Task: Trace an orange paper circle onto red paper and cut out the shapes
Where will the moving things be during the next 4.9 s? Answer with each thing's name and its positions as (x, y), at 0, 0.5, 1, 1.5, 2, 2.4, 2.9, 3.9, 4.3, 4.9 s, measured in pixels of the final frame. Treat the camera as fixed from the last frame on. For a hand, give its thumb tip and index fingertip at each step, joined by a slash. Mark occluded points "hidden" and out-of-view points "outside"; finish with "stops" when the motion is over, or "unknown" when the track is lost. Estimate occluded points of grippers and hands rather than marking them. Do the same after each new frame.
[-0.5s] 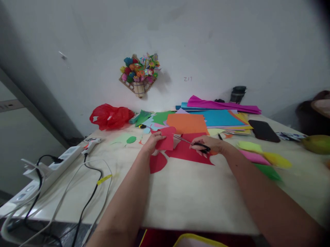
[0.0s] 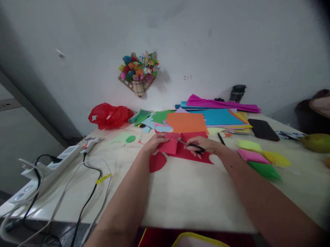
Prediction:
black-handled scissors: (190, 145) (187, 144) (188, 142) (188, 141) (187, 141) (187, 141) (186, 143) (185, 143) (188, 138) (190, 138)
small red paper piece: (169, 143) (169, 144) (170, 142) (169, 142) (169, 142) (169, 142) (169, 144) (169, 145) (175, 144) (177, 143)
right hand: (187, 149)/(187, 150) (187, 148)/(186, 150) (188, 146)/(186, 148) (188, 146)/(184, 142) (187, 146)/(184, 142) (187, 146)/(184, 142) (185, 146)/(182, 142) (184, 147)/(183, 144) (184, 141)/(184, 139) (186, 138)/(187, 138)

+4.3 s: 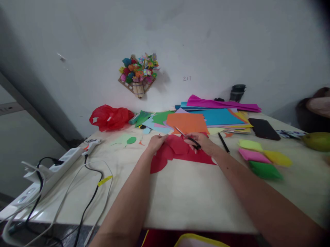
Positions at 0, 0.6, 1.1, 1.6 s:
small red paper piece: (176, 145) (178, 143) (175, 136) (168, 137)

